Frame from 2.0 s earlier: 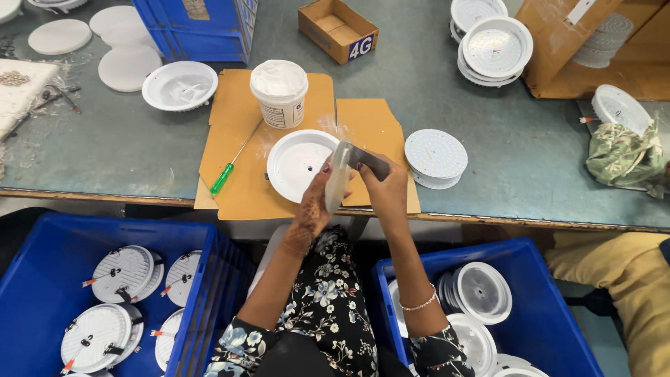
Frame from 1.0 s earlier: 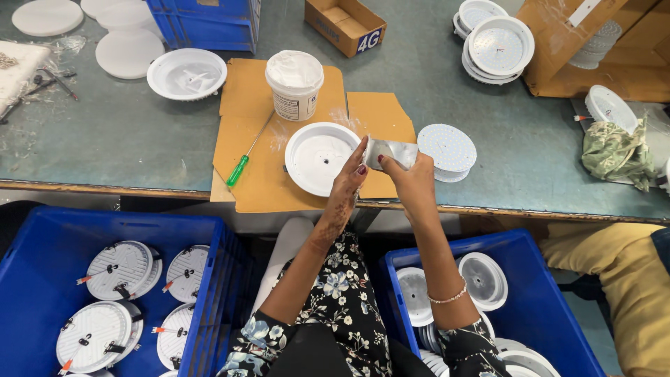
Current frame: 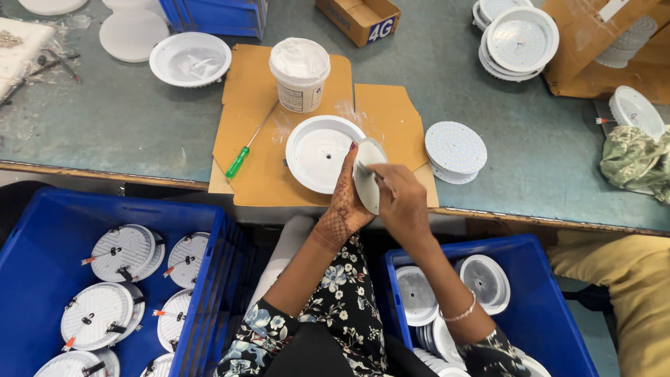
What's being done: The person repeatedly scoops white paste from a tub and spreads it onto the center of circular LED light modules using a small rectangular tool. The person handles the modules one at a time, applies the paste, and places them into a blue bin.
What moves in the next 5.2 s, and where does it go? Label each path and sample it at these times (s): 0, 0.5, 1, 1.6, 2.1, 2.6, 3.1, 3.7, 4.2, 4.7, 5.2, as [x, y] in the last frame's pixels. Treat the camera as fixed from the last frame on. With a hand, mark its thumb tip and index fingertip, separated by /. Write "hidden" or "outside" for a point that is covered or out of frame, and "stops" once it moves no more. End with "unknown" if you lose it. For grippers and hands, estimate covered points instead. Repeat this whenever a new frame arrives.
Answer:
small rectangular metal scraper: [375, 176] [388, 193] [388, 219] [393, 172] [380, 200] [376, 185] [379, 161] [396, 161] [398, 187] [350, 195] [524, 162]
round LED board: [370, 176] [374, 182] [369, 184] [360, 170] [361, 164] [355, 168] [366, 174] [373, 177] [356, 170] [352, 165] [338, 159]
left hand: [353, 144]/[377, 149] [348, 148]/[382, 152] [335, 154]/[375, 155] [330, 149]/[361, 144] [341, 158]/[366, 150] [331, 159]/[362, 149] [349, 167]/[364, 150] [341, 155]/[378, 149] [321, 151]/[362, 145] [317, 144]/[366, 148] [351, 181]/[337, 141]
right hand: [380, 179]/[372, 166] [383, 191]/[373, 178] [390, 220]/[373, 205] [390, 176]/[386, 165] [376, 206]/[376, 192] [371, 190]/[371, 179] [372, 163]/[375, 157] [403, 165]/[393, 150] [395, 188]/[384, 174] [357, 206]/[351, 183] [529, 159]/[528, 154]

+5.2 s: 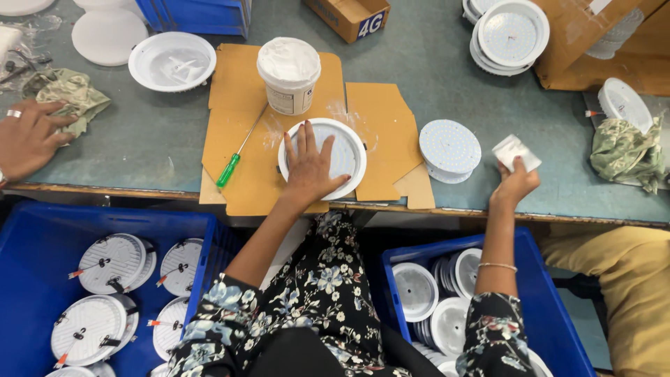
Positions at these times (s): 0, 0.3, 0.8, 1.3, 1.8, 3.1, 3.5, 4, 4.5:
small rectangular metal scraper: [516, 154] [511, 156] [507, 156] [499, 162] [495, 161] hidden outside [411, 122] [320, 49]
round LED board: [330, 157] [325, 160] [340, 150] [408, 65] hidden hidden hidden [511, 34] [511, 34]
white round light housing: [322, 159] [322, 159] [339, 148] [408, 62] hidden hidden hidden [512, 32] [512, 32]
white round light housing: hidden hidden hidden hidden hidden outside outside [392, 124] [344, 150]
left hand: [344, 179]/[328, 139] [331, 176]/[327, 142] [304, 159]/[300, 148] [401, 63]/[378, 49] [394, 108]/[380, 84] [317, 169]/[320, 169] [333, 167]/[338, 166] [289, 136]/[308, 127] [307, 139]/[313, 128]
right hand: [521, 151]/[520, 146] [516, 156]/[515, 151] [511, 157]/[510, 153] [503, 161]/[502, 158] [501, 157]/[499, 152] outside outside [405, 125]/[411, 124] [319, 44]/[314, 40]

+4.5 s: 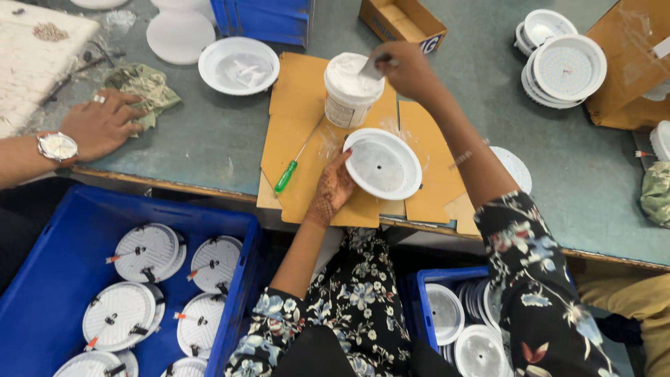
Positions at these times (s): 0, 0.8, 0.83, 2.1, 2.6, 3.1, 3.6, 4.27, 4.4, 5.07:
small rectangular metal scraper: [375, 66] [360, 70] [360, 70] [381, 156] [421, 166] [428, 152] [398, 201] [403, 184] [405, 204] [401, 207]
white round light housing: [382, 164] [384, 168] [384, 168] [379, 169] [391, 168] [409, 171] [404, 164] [405, 169] stops
left hand: [348, 151]/[353, 140] [351, 153]/[353, 142] [351, 153]/[353, 142] [346, 154]/[350, 144] [370, 152]/[371, 134] [409, 157]/[407, 136] [400, 141]/[402, 126] [397, 146]/[397, 131] [397, 152]/[396, 137] [389, 156]/[388, 139]
right hand: [375, 62]/[371, 57] [356, 80]/[351, 58] [355, 79]/[351, 56] [392, 175]/[383, 155] [425, 169]/[424, 162] [419, 157]/[424, 151] [408, 200]/[392, 189] [413, 199]/[409, 181] [402, 210]/[402, 194] [402, 206]/[396, 191]

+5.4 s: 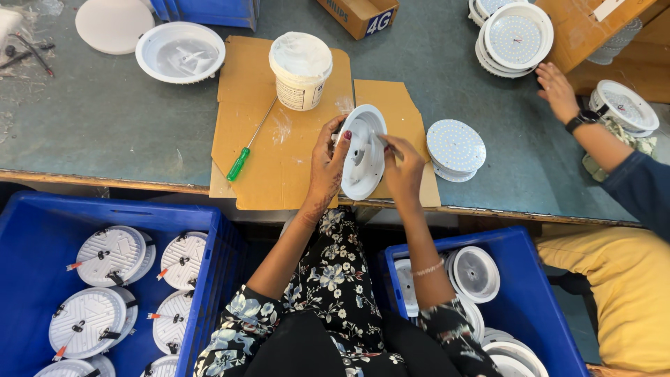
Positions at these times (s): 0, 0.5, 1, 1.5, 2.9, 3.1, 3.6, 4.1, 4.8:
small rectangular metal scraper: [392, 149] [373, 179] [370, 162] [371, 135] [348, 188] [374, 159] [340, 186] [329, 156] [355, 176]
left hand: [347, 135]/[347, 117] [346, 137]/[344, 120] [344, 140]/[343, 124] [346, 143]/[346, 126] [337, 145]/[338, 129] [320, 137]/[323, 124] [317, 136]/[321, 124] [313, 127]/[319, 117] [322, 125]/[326, 115]
right hand: [386, 153]/[380, 136] [375, 181]/[369, 168] [373, 167]/[371, 155] [364, 139]/[365, 132] [354, 196]/[353, 174] [367, 164]/[367, 151] [344, 194]/[343, 180] [337, 169]/[325, 146] [358, 188]/[352, 168]

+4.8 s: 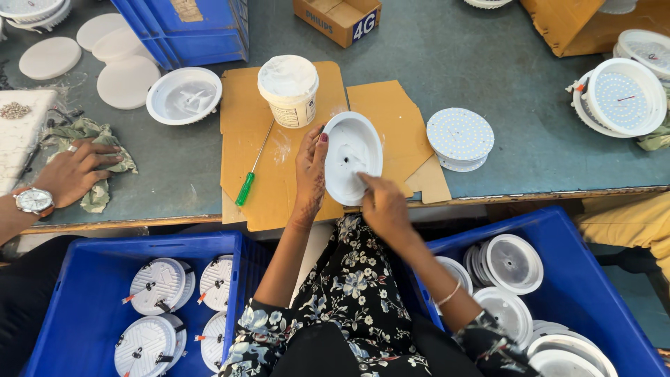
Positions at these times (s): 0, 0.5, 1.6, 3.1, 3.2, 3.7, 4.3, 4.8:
small rectangular metal scraper: [363, 180] [361, 145] [527, 180] [367, 204] [370, 201] [397, 184] [412, 180] [406, 201]
white round light housing: [351, 158] [347, 160] [331, 162] stops
round LED board: [460, 134] [460, 134] [460, 134] [366, 188] [364, 188] [375, 194] [385, 194] [379, 189]
left hand: [322, 137]/[326, 126] [319, 140]/[321, 130] [467, 155]/[449, 93] [331, 186]/[377, 174] [329, 183]/[374, 170] [358, 193]/[374, 178] [384, 203]/[382, 163] [378, 195]/[378, 163]
right hand: [369, 191]/[360, 173] [364, 149]/[351, 137] [532, 183]/[530, 179] [376, 224]/[369, 204] [385, 212]/[380, 199] [386, 184]/[383, 172] [400, 183]/[405, 179] [395, 203]/[395, 193]

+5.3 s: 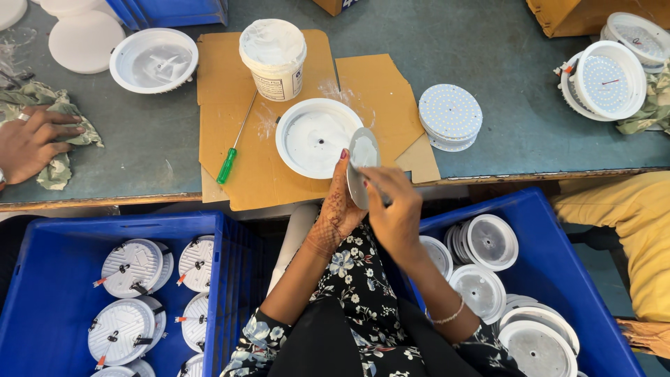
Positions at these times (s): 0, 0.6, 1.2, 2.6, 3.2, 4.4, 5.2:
small rectangular metal scraper: [372, 184] [364, 186] [369, 187] [363, 174] [366, 148] [388, 141] [404, 116]
round LED board: [363, 168] [353, 163] [345, 156] [342, 152] [350, 156] [317, 137] [324, 145]
left hand: [342, 154]/[367, 156] [324, 141]/[361, 141] [309, 137]/[352, 132] [313, 151]/[352, 137] [336, 164]/[343, 133] [298, 145]/[317, 119] [310, 148]/[283, 123]
right hand: [370, 184]/[365, 167] [367, 182]/[354, 170] [375, 184]/[359, 171] [364, 180]/[356, 165] [364, 155]/[362, 141] [383, 144]/[383, 138] [404, 117]/[407, 110]

